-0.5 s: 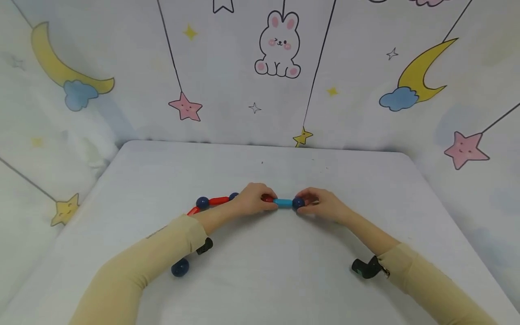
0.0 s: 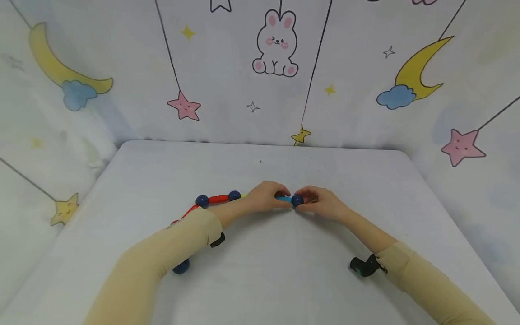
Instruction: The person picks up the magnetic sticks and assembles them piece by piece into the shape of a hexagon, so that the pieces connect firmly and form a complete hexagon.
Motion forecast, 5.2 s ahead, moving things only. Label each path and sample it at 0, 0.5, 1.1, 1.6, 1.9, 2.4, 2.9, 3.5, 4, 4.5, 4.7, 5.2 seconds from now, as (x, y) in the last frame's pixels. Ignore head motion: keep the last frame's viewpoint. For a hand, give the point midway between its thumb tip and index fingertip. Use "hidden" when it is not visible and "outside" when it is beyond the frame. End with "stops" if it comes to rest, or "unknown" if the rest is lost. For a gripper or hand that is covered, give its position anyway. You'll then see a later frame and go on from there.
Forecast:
dark blue magnetic ball: (297, 200) (299, 202) (299, 202) (299, 202) (299, 202) (299, 202) (299, 202) (298, 205) (286, 223) (282, 233) stops
yellow-green magnetic stick: (341, 217) (341, 216) (314, 207) (311, 207) (310, 208) (309, 212) (304, 219) (299, 221) (275, 235) (268, 244) stops
left hand: (292, 202) (297, 203) (297, 203) (282, 195) (211, 217) (191, 253) (217, 256) (220, 259) (241, 259) (253, 255) (254, 255) (217, 207)
right hand: (298, 202) (337, 214) (316, 209) (312, 209) (312, 209) (311, 211) (307, 216) (301, 220) (280, 236) (274, 245) (274, 246) (281, 226)

